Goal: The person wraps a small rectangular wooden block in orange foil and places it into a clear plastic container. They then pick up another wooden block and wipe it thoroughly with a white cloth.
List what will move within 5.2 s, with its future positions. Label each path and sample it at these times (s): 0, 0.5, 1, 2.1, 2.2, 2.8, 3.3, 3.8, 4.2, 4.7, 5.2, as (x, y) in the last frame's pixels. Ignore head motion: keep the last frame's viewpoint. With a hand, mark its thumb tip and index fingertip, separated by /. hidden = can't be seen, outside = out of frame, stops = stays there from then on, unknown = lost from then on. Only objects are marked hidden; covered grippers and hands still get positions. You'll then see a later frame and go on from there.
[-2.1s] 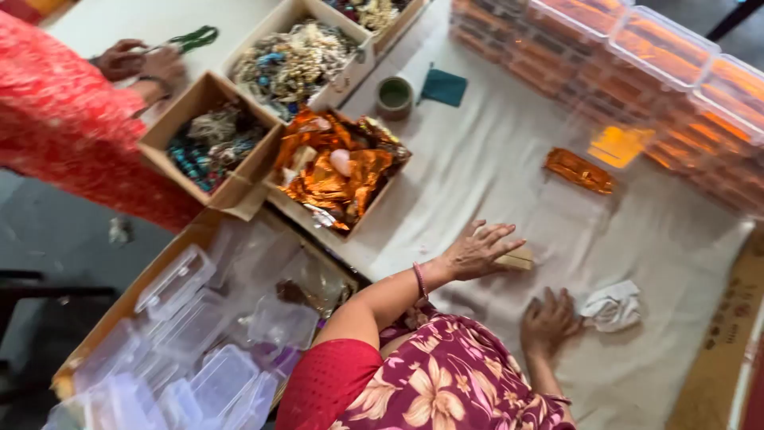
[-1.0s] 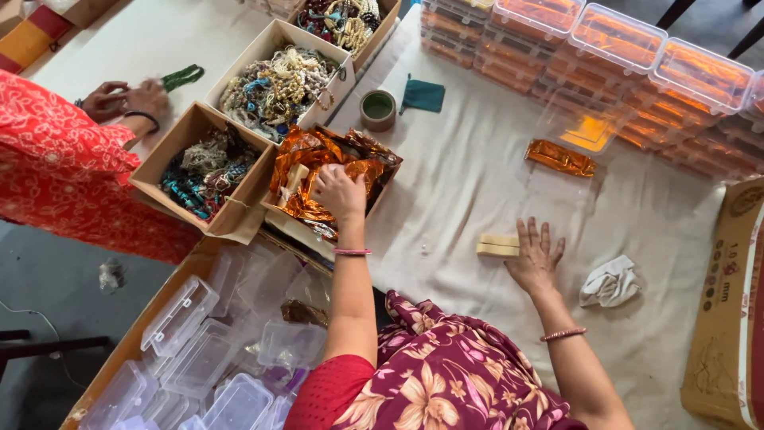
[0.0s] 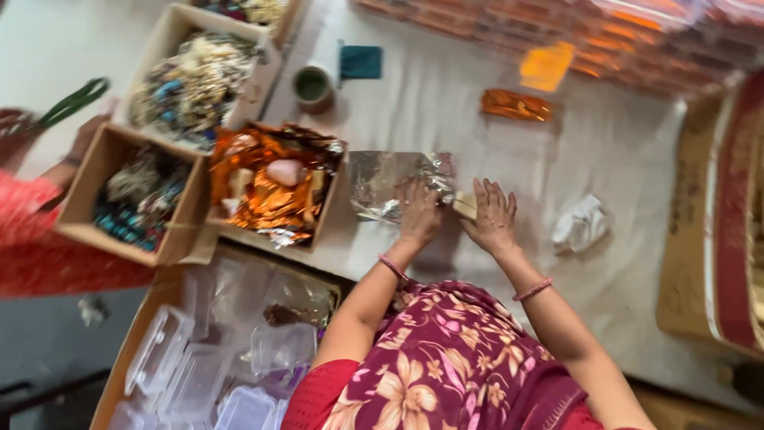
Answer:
pair of wooden blocks: (467, 207) (578, 191) (555, 215) (566, 210) (565, 209) (570, 212) (580, 208) hidden hidden hidden hidden
orange and silver foil sheet: (400, 185) (472, 197) (497, 195) (505, 200) (505, 199) (502, 199) (503, 198) (503, 194) (505, 199) (509, 196) (515, 195)
left hand: (439, 206)/(438, 194) (485, 260)/(499, 246) (449, 243)/(453, 236) (479, 233)/(480, 224) (482, 234)/(484, 222) (499, 232)/(500, 215) (500, 225)/(496, 221) (502, 220)/(499, 218) (505, 215)/(499, 209) (520, 203)/(510, 195) (508, 225)/(509, 204)
right hand: (463, 222)/(478, 181) (511, 234)/(528, 211) (501, 248)/(501, 219) (521, 243)/(523, 239) (521, 242)/(522, 239) (520, 238)/(522, 237) (540, 232)/(547, 231) (504, 247)/(508, 231) (517, 229)/(512, 215) (520, 223)/(511, 214) (526, 192)/(525, 182)

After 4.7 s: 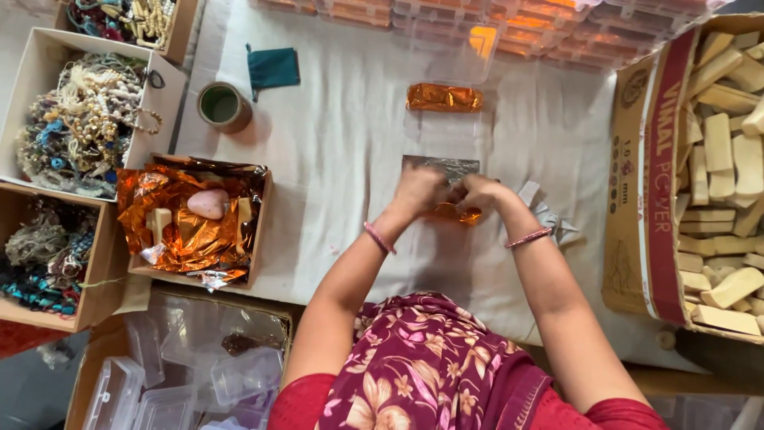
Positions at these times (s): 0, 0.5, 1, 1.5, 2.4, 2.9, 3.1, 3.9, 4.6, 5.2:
orange and silver foil sheet: (443, 188) (447, 187) (446, 184) (446, 188) (445, 197) (443, 201) (443, 203) (445, 192) (451, 194) (453, 197)
left hand: (451, 196)/(441, 188) (444, 220)/(442, 198) (446, 222)/(437, 198) (433, 209)/(436, 201) (428, 194)/(430, 195) (429, 194)/(431, 192) (433, 198)/(429, 188) (432, 201)/(427, 170) (440, 192)/(442, 187) (440, 191)/(441, 188)
right hand: (459, 212)/(450, 202) (457, 182)/(456, 171) (468, 212)/(468, 195) (456, 224)/(452, 206) (458, 233)/(456, 199) (458, 230)/(452, 198) (457, 230)/(449, 200) (471, 199)/(472, 188) (449, 181)/(459, 172) (450, 183)/(449, 179)

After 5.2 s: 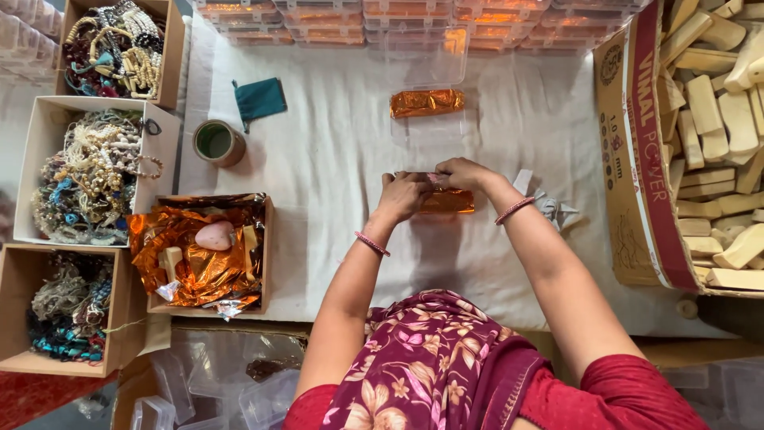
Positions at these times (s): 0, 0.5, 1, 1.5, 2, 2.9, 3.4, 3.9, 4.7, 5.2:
orange and silver foil sheet: (443, 197) (440, 202) (435, 208) (424, 211) (416, 215) (427, 214) (428, 209) (426, 200) (438, 125) (439, 100)
left hand: (429, 193)/(429, 191) (424, 191)/(421, 169) (419, 200)/(415, 197) (410, 199)/(414, 197) (395, 210)/(396, 209) (406, 220)/(419, 206) (406, 210)/(422, 204) (415, 218)/(422, 203) (420, 139)/(428, 123) (421, 112)/(420, 89)
right hand: (438, 184)/(437, 180) (446, 201)/(442, 190) (446, 200)/(443, 192) (437, 219)/(436, 201) (438, 225)/(437, 200) (445, 218)/(442, 205) (448, 212)/(443, 202) (448, 205)/(452, 200) (458, 139)/(456, 126) (456, 114)/(451, 97)

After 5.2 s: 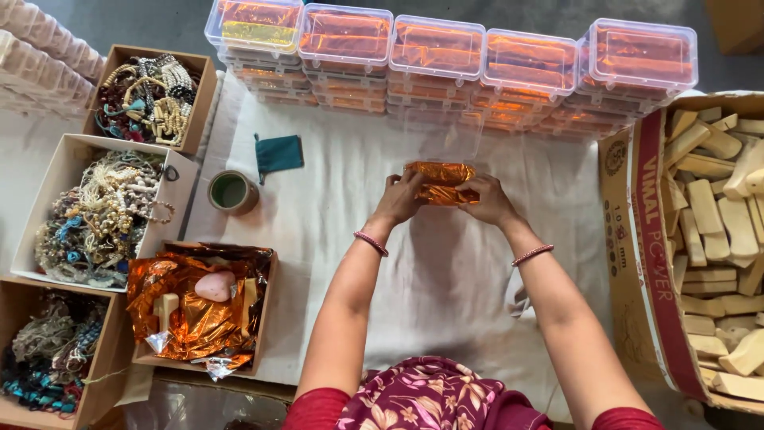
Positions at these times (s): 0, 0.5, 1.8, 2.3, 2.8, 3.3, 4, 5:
orange and silver foil sheet: (445, 195) (440, 194) (456, 165) (526, 59) (539, 62) (539, 62) (539, 62) hidden
clear plastic container: (442, 183) (440, 184) (456, 148) (525, 53) (538, 61) stops
left hand: (427, 199)/(427, 178) (419, 190)/(421, 183) (389, 226)/(381, 212) (382, 226)/(377, 212) (378, 269)/(374, 255) (376, 314)/(372, 301) (351, 296)/(351, 292) (359, 309)/(355, 299)
right hand: (461, 205)/(458, 188) (458, 194)/(459, 187) (469, 185)/(458, 181) (523, 84)/(515, 73) (465, 253)/(465, 224) (549, 286)/(541, 238) (746, 239)/(747, 238) (570, 305)/(575, 270)

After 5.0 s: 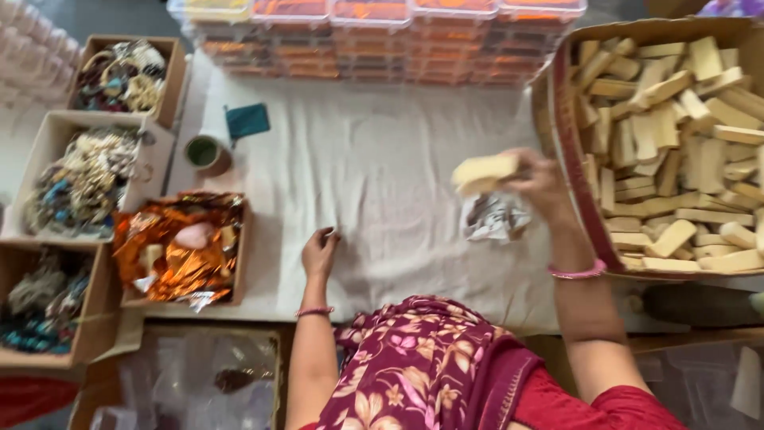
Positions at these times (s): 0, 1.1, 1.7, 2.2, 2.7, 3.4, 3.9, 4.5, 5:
white cloth: (495, 216) (422, 246) (407, 228) (367, 242) (390, 218) (372, 219) (378, 209) (368, 220) (380, 203)
pale wooden block: (487, 179) (370, 234) (381, 234) (380, 225) (367, 236) hidden hidden (378, 212) (361, 175)
pale wooden block: (483, 167) (358, 170) stops
left hand: (335, 234)/(331, 229) (372, 263)/(377, 238) (373, 235)/(386, 243) (369, 235)/(375, 246) (363, 224)/(374, 242) (365, 221)/(372, 230) (367, 219)/(372, 224) (361, 227)/(373, 234) (375, 202)/(373, 191)
right hand: (499, 186)/(501, 157) (427, 251)/(441, 230) (396, 231)/(396, 211) (371, 243)/(359, 232) (388, 231)/(376, 219) (378, 223)/(365, 211) (384, 225)/(368, 215) (378, 230)/(363, 216) (391, 221)/(376, 209)

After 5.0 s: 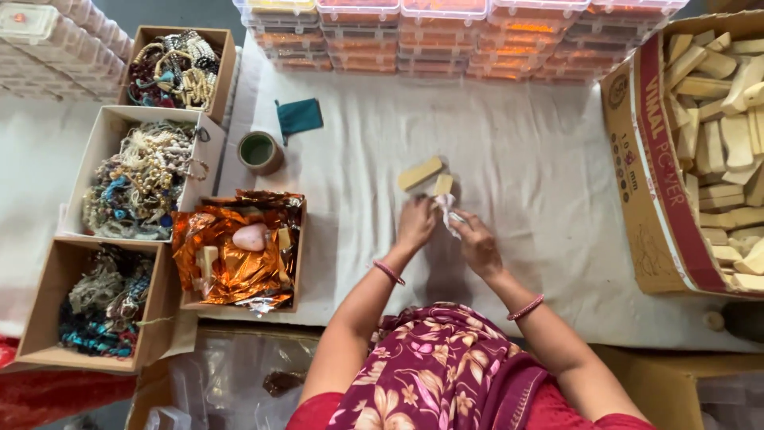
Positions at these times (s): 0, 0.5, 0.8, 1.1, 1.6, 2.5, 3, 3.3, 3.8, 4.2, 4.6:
white cloth: (449, 214) (459, 212) (433, 209) (432, 216) (456, 203) (419, 232) (442, 208) (444, 205) (441, 190) (442, 217) (452, 226)
pale wooden block: (442, 189) (459, 171) (459, 171) (459, 171) (459, 171) (459, 171) (459, 171) (459, 171) (456, 168) (443, 211) (443, 219)
pale wooden block: (420, 173) (429, 198) (434, 204) (439, 211) (425, 226) (430, 227) (434, 228) (436, 228) (441, 255) (495, 285) (495, 285)
left hand: (438, 210)/(434, 199) (428, 209)/(424, 190) (417, 211)/(430, 212) (403, 209)/(427, 220) (398, 209)/(426, 215) (418, 221)/(430, 227) (437, 233)/(429, 220) (429, 221)/(417, 210) (429, 227)/(428, 221) (428, 222)/(425, 195) (453, 238)/(450, 220)
right hand: (462, 232)/(447, 220) (463, 222)/(453, 209) (441, 226)/(422, 219) (441, 234)/(423, 224) (446, 222)/(439, 209) (433, 240)/(417, 232) (450, 216)/(446, 205) (456, 225)/(447, 210) (458, 184)/(451, 174) (463, 206)/(464, 198) (460, 217)/(454, 208)

